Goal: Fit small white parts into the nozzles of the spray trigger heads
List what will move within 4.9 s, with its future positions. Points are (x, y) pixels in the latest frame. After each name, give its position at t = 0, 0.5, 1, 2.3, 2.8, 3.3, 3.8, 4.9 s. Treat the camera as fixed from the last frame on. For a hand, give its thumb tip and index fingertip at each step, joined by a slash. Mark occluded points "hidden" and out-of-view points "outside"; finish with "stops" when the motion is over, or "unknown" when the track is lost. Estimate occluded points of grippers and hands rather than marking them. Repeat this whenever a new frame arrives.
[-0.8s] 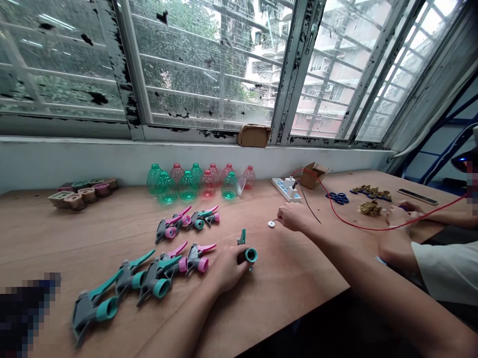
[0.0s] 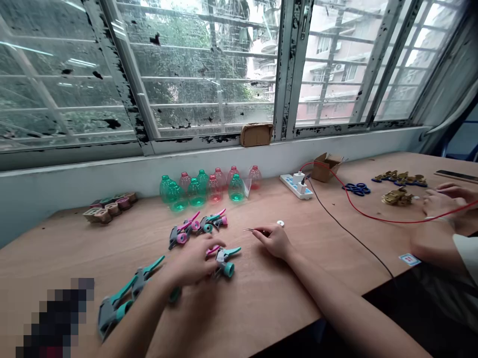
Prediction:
pink and grey spray trigger head: (178, 236) (179, 234) (266, 252) (265, 257) stops
metal tweezers: (254, 230) (259, 228) (262, 222) (284, 261) (284, 263) (281, 259) (281, 260) (285, 254)
left hand: (211, 259)/(222, 249) (175, 241)/(181, 238) (266, 261)/(269, 259) (268, 267)/(272, 263) (265, 268)/(273, 265) (268, 264)/(272, 266) stops
right hand: (254, 232)/(251, 232) (256, 230)/(254, 231) (261, 224)/(256, 224) (290, 261)/(295, 270) (285, 263)/(294, 272) (287, 261)/(292, 271) (284, 261)/(286, 274) (284, 252)/(283, 262)

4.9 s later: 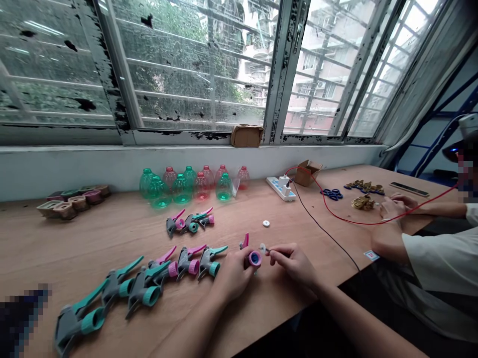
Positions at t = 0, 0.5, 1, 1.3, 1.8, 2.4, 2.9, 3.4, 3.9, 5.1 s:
pink and grey spray trigger head: (250, 256) (250, 256) (251, 257) (251, 257) (252, 257) (234, 265) (224, 266) (236, 270) (145, 261) (142, 266)
pink and grey spray trigger head: (176, 225) (176, 225) (176, 225) (176, 225) (176, 225) (176, 225) (176, 225) (176, 225) (176, 225) (244, 264)
metal tweezers: (272, 253) (276, 221) (276, 221) (275, 220) (271, 217) (248, 220) (245, 235) (251, 232) (249, 232) (254, 227)
small white washer: (263, 248) (266, 222) stops
left hand: (256, 263)/(260, 265) (255, 265)/(258, 267) (256, 265)/(258, 267) (256, 265)/(259, 267) (256, 266)/(258, 269) (232, 268)/(236, 267) (185, 236)/(189, 230) (232, 278)/(250, 279) (141, 264)/(162, 251) (248, 278)/(259, 255)
right hand: (271, 251)/(269, 261) (276, 222)/(281, 229) (275, 221)/(276, 225) (274, 221)/(277, 224) (273, 217)/(276, 219) (248, 222)/(246, 225) (243, 240)/(242, 239) (246, 236)/(253, 244) (246, 234)/(253, 242) (249, 230)/(253, 239)

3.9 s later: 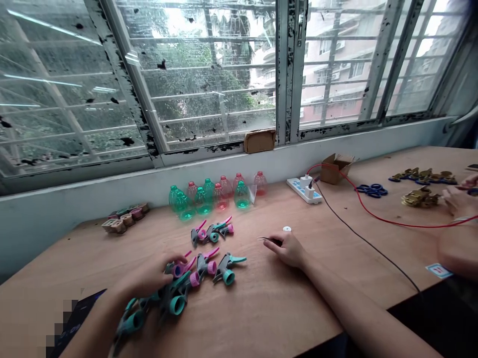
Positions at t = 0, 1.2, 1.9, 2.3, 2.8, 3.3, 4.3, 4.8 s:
teal and grey spray trigger head: (226, 270) (226, 270) (232, 277) (196, 264) stops
pink and grey spray trigger head: (199, 236) (264, 273) (265, 275) (265, 275) (267, 277) (249, 258) stops
metal tweezers: (268, 240) (272, 234) (272, 234) (272, 234) (273, 234) (267, 239) (262, 254) hidden
left hand: (171, 271)/(188, 259) (268, 289)/(279, 265) (227, 290)/(250, 261) (192, 278)/(210, 249) (267, 292)/(282, 278) (254, 266)/(257, 256) (258, 269)/(261, 254) (255, 268)/(262, 258)
right hand: (265, 242)/(273, 250) (267, 238)/(273, 246) (267, 238)/(272, 246) (267, 238)/(274, 246) (269, 238)/(272, 245) (268, 242)/(265, 244) (268, 253)/(270, 259) unknown

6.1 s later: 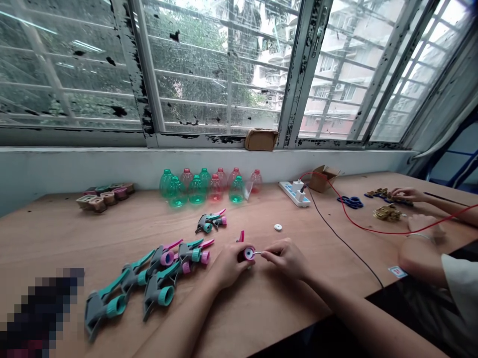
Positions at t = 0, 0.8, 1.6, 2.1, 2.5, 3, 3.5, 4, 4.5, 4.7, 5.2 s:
pink and grey spray trigger head: (245, 252) (243, 251) (245, 252) (246, 251) (245, 251) (246, 251) (246, 252) (239, 249) (162, 241) (159, 245) (159, 245)
metal tweezers: (261, 253) (259, 252) (263, 253) (291, 226) (287, 224) (283, 223) (279, 221) (257, 224) (254, 236) stops
small white washer: (249, 254) (248, 253) (252, 251) (278, 227) stops
left hand: (252, 263)/(257, 253) (253, 261)/(255, 251) (254, 263)/(258, 254) (254, 262)/(257, 251) (253, 263)/(257, 252) (254, 263)/(257, 252) (254, 262)/(257, 252) (238, 258)/(243, 259) (173, 249)/(177, 243) (184, 234)/(185, 228) (203, 228)/(208, 229)
right hand: (261, 253)/(268, 265) (261, 252)/(261, 261) (260, 253)/(260, 262) (290, 226)/(293, 233) unknown

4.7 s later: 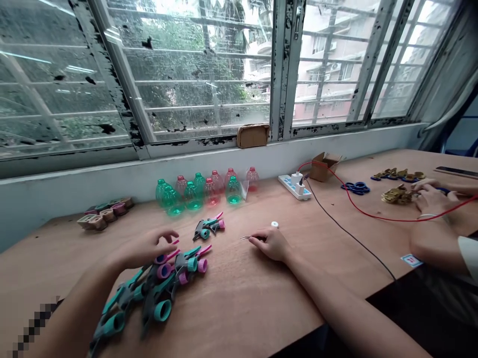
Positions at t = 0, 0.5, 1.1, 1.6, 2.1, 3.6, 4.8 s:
teal and grey spray trigger head: (202, 230) (204, 228) (242, 246) (239, 245) (239, 247) (241, 251) (243, 254)
metal tweezers: (252, 238) (252, 235) (257, 232) (253, 246) (254, 246) (258, 253) (254, 255)
left hand: (177, 245)/(181, 238) (200, 235)/(205, 235) (247, 254)/(249, 250) (242, 253)/(246, 249) (241, 255)/(245, 248) (244, 260)/(247, 255) (247, 262)/(251, 258)
right hand: (251, 238)/(249, 242) (252, 236)/(248, 238) (257, 234)/(254, 236) (251, 247)/(252, 251) (254, 244)/(261, 250) (257, 252)/(265, 259) (251, 254)/(253, 264)

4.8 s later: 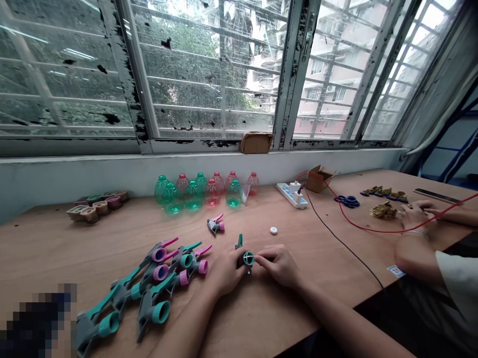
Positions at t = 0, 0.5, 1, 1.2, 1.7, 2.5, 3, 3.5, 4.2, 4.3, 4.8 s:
teal and grey spray trigger head: (244, 257) (244, 256) (244, 255) (245, 255) (246, 256) (246, 257) (246, 256) (246, 256) (210, 250) (199, 251) (177, 240)
metal tweezers: (257, 258) (284, 233) (284, 227) (284, 228) (282, 227) (275, 223) (277, 222) (243, 217) (242, 224) (237, 227) (236, 229)
small white washer: (249, 259) (275, 230) stops
left hand: (249, 265)/(252, 261) (248, 265)/(249, 263) (248, 265)/(249, 263) (248, 264)/(249, 263) (248, 265)/(251, 261) (248, 264)/(251, 262) (248, 265)/(252, 260) (245, 266)/(249, 265) (207, 260)/(210, 263) (195, 260)/(198, 263) (182, 243)/(182, 240)
right hand: (255, 257)/(255, 267) (282, 233)/(280, 239) (281, 227)/(290, 236) (280, 227)/(291, 235) (282, 227)/(290, 234) (280, 226)/(279, 226) (280, 222)/(283, 222) (244, 222)/(240, 223) (243, 232)/(238, 230) (241, 234)/(236, 231) (241, 236)/(236, 235)

